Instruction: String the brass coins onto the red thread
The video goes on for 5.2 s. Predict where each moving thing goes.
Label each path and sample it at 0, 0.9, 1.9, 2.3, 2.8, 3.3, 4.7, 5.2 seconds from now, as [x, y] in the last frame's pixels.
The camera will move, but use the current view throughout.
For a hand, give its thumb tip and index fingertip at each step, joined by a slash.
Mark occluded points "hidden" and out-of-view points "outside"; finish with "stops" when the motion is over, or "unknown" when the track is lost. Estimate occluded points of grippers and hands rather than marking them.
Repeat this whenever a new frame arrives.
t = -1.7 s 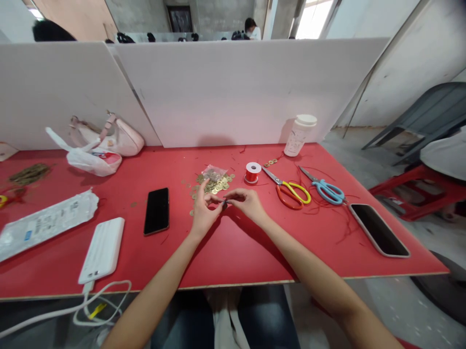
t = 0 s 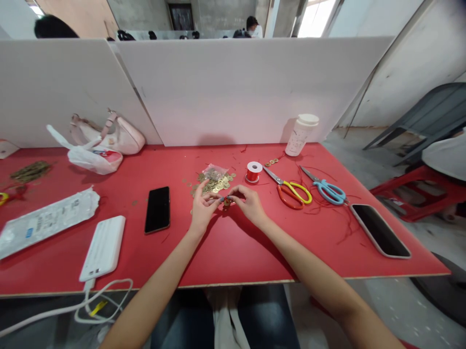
left hand: [223, 198]/[209, 181] [225, 198]/[211, 181] [225, 199]/[209, 180] [221, 198]/[209, 182] [226, 199]/[227, 198] [220, 195]/[216, 199] [229, 201]/[226, 200] [226, 199]/[226, 207]

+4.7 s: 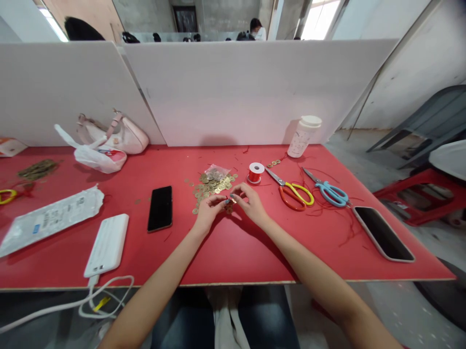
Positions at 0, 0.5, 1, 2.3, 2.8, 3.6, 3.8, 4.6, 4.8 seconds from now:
left hand: [230, 201]/[228, 200] [228, 199]/[228, 207] [227, 197]/[222, 209] [225, 198]/[219, 189] [230, 203]/[223, 195] [229, 200]/[224, 195] [228, 198]/[225, 196] [230, 201]/[231, 201] [231, 202]/[232, 201]
right hand: [231, 195]/[232, 196] [230, 197]/[235, 206] [231, 197]/[234, 206] [230, 201]/[229, 205] [231, 198]/[230, 204] [232, 200]/[231, 205] [232, 199]/[232, 204] [235, 195]/[233, 200] [235, 195]/[232, 199]

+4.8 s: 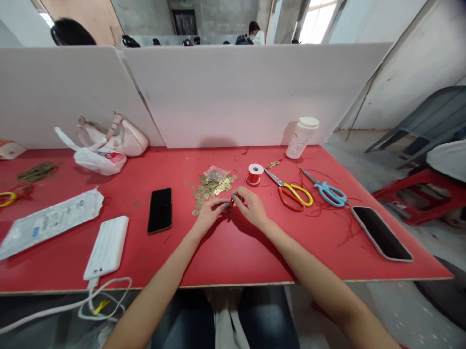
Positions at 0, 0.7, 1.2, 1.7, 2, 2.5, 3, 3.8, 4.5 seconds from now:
brass coins strung on red thread: [229, 206] [224, 206] [221, 206] [222, 206] [222, 211] [221, 209] stops
left hand: [230, 203]/[231, 203] [224, 198]/[220, 198] [217, 196]/[213, 192] [221, 199]/[216, 194] [222, 199]/[216, 194] [223, 197]/[220, 200] [224, 198]/[221, 201] [221, 196]/[218, 202] [218, 194]/[216, 198]
right hand: [234, 196]/[232, 200] [232, 199]/[230, 202] [228, 206]/[226, 209] [227, 206]/[226, 209] [227, 207]/[226, 210] [225, 211]/[223, 214] [226, 210]/[226, 213] [226, 212]/[227, 217] [223, 208]/[220, 208]

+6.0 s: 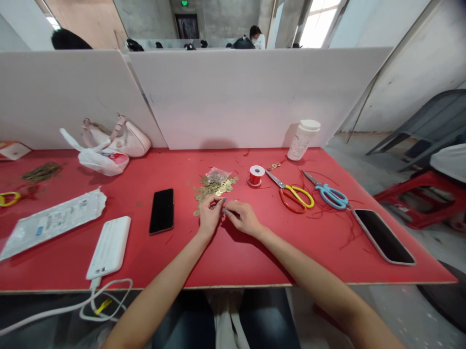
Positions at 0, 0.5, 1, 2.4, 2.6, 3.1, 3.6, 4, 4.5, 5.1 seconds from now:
brass coins strung on red thread: [222, 212] [224, 209] [230, 207] [228, 208] [231, 207] [233, 204] [231, 202] [233, 202] [228, 206] [229, 209]
left hand: [226, 199]/[224, 203] [226, 198]/[224, 200] [234, 207]/[231, 205] [233, 209]/[225, 187] [232, 208]/[223, 186] [231, 206]/[228, 208] [228, 203]/[226, 205] [227, 202]/[226, 205] [227, 202]/[226, 204] [230, 205]/[229, 206]
right hand: [225, 211]/[227, 219] [229, 204]/[231, 213] [232, 202]/[236, 210] [226, 205]/[228, 202] [232, 198]/[234, 199] [236, 193]/[240, 197] [233, 193]/[239, 195] [239, 190]/[236, 200] [230, 201]/[227, 202] [229, 198]/[235, 210]

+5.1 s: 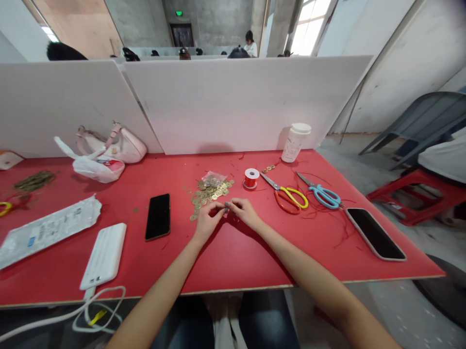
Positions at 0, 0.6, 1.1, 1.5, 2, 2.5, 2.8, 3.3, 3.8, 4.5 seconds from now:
left hand: [226, 208]/[226, 210] [226, 205]/[222, 211] [227, 206]/[222, 211] [226, 206]/[220, 211] [225, 206]/[218, 211] [230, 207]/[226, 206] [231, 211]/[226, 205] [231, 211]/[226, 206] [231, 210]/[225, 206] [235, 213]/[229, 222]
right hand: [225, 202]/[231, 213] [232, 197]/[234, 203] [232, 197]/[236, 204] [231, 197]/[236, 204] [231, 199]/[236, 205] [236, 188]/[239, 198] [236, 193]/[232, 193] [227, 203]/[221, 201] [231, 197]/[232, 200] [231, 201]/[231, 207]

